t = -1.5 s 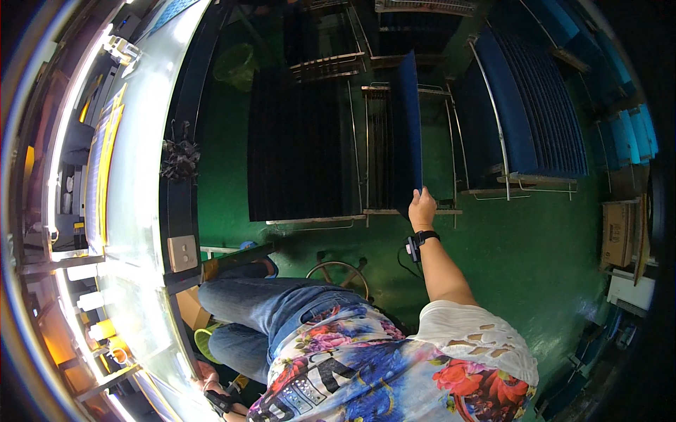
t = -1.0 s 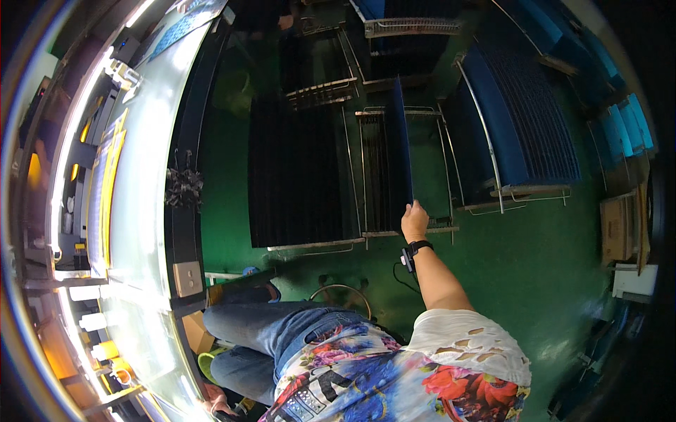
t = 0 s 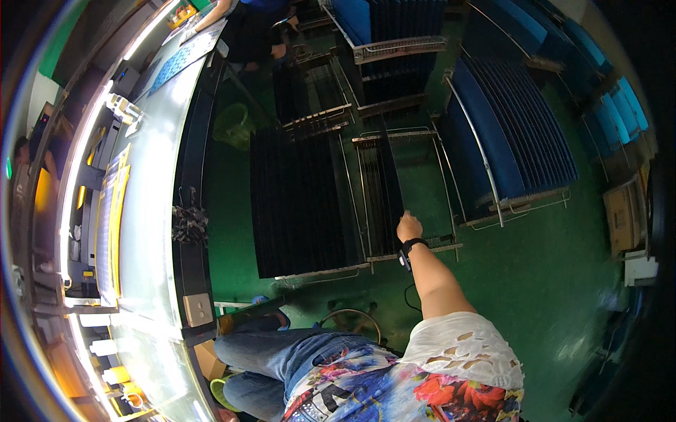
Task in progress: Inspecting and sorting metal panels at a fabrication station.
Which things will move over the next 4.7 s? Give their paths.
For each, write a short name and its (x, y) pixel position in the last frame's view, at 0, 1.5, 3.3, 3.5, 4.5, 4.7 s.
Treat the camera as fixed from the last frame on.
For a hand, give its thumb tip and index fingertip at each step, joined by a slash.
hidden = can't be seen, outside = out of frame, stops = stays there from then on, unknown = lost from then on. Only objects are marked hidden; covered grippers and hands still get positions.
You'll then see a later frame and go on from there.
blue metal panel: (390, 181) (380, 200) hidden hidden hidden hidden
blue metal panel: hidden (504, 56) (206, 375) stops
blue metal panel: hidden hidden hidden hidden (130, 215) (163, 256)
transparent film with black pattern: hidden hidden hidden hidden (130, 215) (163, 256)
left hand: (143, 376)/(146, 362) outside (230, 408)/(235, 394) (233, 411)/(237, 398) (228, 409)/(235, 396) (224, 408)/(233, 394)
right hand: (403, 220)/(406, 216) (562, 89)/(564, 92) (140, 326)/(137, 327) (58, 230)/(72, 233) (179, 173)/(187, 178) (213, 211)/(218, 207)

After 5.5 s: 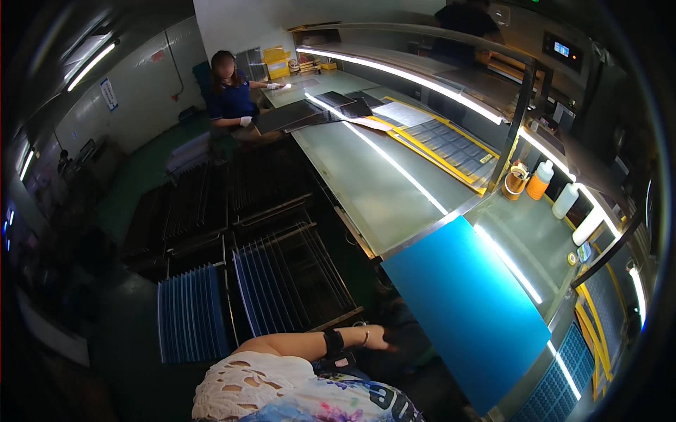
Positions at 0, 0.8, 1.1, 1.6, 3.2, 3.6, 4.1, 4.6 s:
blue metal panel: (555, 385) (545, 400) (539, 409) (534, 412) (545, 396) stops
transparent film with black pattern: (555, 385) (546, 399) (540, 409) (535, 412) (542, 403) (543, 400) (551, 396) (577, 382)
left hand: (397, 352)/(394, 340) (386, 368)/(387, 330) (380, 358)/(387, 323) (388, 357)/(392, 328) unknown

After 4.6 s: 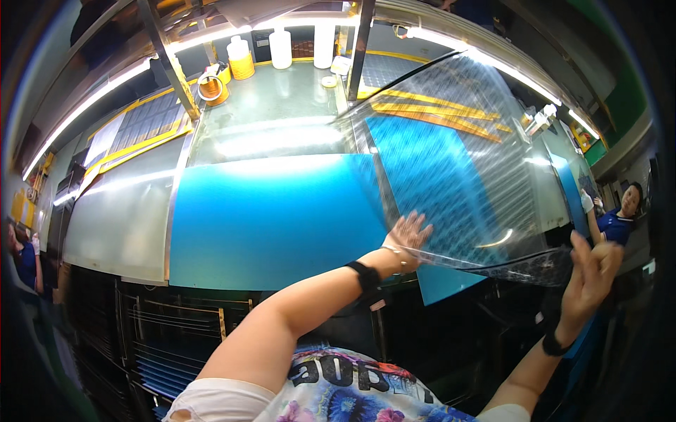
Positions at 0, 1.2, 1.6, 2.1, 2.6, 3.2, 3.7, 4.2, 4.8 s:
transparent film with black pattern: (454, 169) (285, 218) (285, 219) (266, 217) (259, 221) (258, 227) stops
left hand: (424, 267)/(424, 226) (173, 274)/(169, 271) (166, 270)/(168, 268) (170, 267)/(167, 265) (181, 277)/(174, 276) (181, 273)/(191, 281) (164, 284)/(165, 264) (165, 283)/(164, 263) (190, 189)/(177, 176)
right hand: (581, 253)/(583, 236) (390, 272)/(397, 272) (389, 274)/(398, 273) (396, 272)/(406, 272) (399, 267)/(407, 269) (389, 271)/(400, 255) (369, 269)/(365, 239) (353, 186)/(356, 162) (361, 193)/(363, 165)

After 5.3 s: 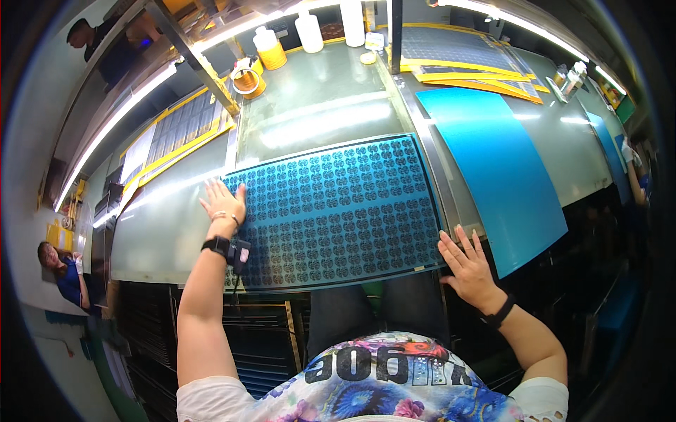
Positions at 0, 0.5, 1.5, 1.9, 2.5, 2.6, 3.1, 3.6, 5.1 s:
blue metal panel: (330, 213) (328, 208) (330, 190) (324, 197) stops
blue metal panel: (496, 171) (496, 171) (496, 171) (533, 186) (516, 200) (515, 201) (509, 197) (508, 198) (505, 179)
transparent film with black pattern: (330, 213) (344, 215) hidden hidden hidden hidden hidden hidden hidden
transparent film with black pattern: hidden hidden hidden hidden (513, 198) (513, 199) (510, 197) (522, 191) (325, 197)
left hand: (252, 189)/(226, 179) (290, 249)/(300, 243) (325, 245)/(305, 192) (367, 214)/(358, 172) (459, 198)/(497, 211) (456, 202)/(494, 212) (453, 213)/(495, 225) (467, 210)/(500, 223) (215, 250)/(216, 254)
right hand: (445, 283)/(444, 245) (461, 250)/(466, 228) (549, 255)/(543, 256) (562, 239)/(562, 233) (485, 290)/(501, 258) (472, 297)/(490, 265) (467, 287)/(482, 271) (530, 256)/(526, 254) (437, 246)/(443, 249)

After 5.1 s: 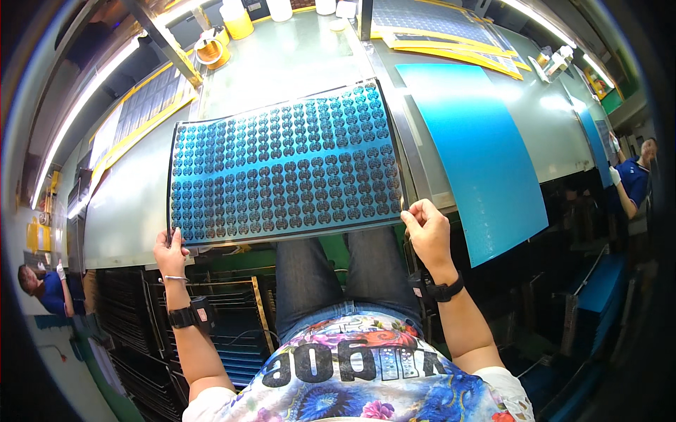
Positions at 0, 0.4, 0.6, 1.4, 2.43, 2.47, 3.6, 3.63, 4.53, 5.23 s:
left hand: (176, 229)/(177, 233) (174, 234)/(174, 236) (173, 237)/(174, 234) (175, 239)/(175, 239) (184, 243)/(179, 239) (184, 242)/(178, 238) (184, 253)/(189, 240) (184, 252)/(188, 240) (195, 153)/(183, 143) (193, 245)/(169, 231)
right hand: (405, 213)/(411, 216) (405, 215)/(410, 218) (406, 212)/(410, 217) (406, 214)/(414, 219) (411, 213)/(419, 218) (411, 213)/(419, 218) (376, 113)/(365, 93) (375, 112)/(365, 93) (396, 136)/(385, 111) (427, 214)/(417, 208)

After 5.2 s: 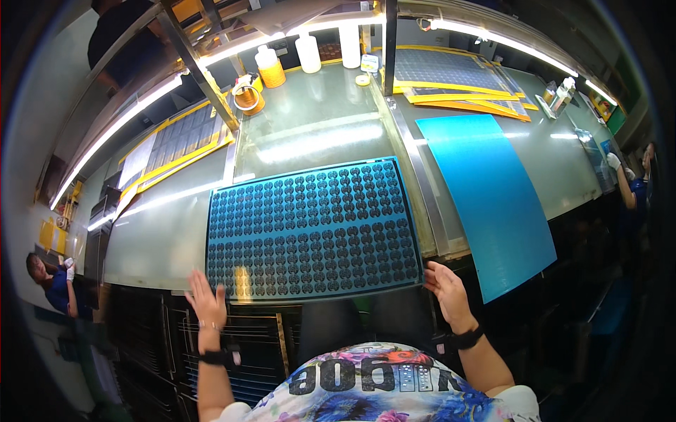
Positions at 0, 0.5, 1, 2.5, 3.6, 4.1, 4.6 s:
blue metal panel: (312, 230) (326, 228) outside hidden hidden hidden hidden
blue metal panel: (488, 200) (488, 200) (488, 200) (468, 238) (505, 378) (502, 372) (504, 364)
transparent film with black pattern: (312, 230) (326, 226) outside hidden hidden hidden hidden
left hand: (221, 286)/(198, 271) (220, 305)/(228, 281) (411, 266)/(425, 237) (299, 263)/(313, 267) (253, 220)/(265, 221) (270, 215)/(285, 218) (324, 195)/(338, 202)
right hand: (440, 268)/(431, 262) (445, 312)/(436, 290) (571, 50)/(564, 36) (480, 299)/(474, 291) (468, 392)/(466, 393) (467, 385)/(466, 387) (470, 378)/(468, 379)

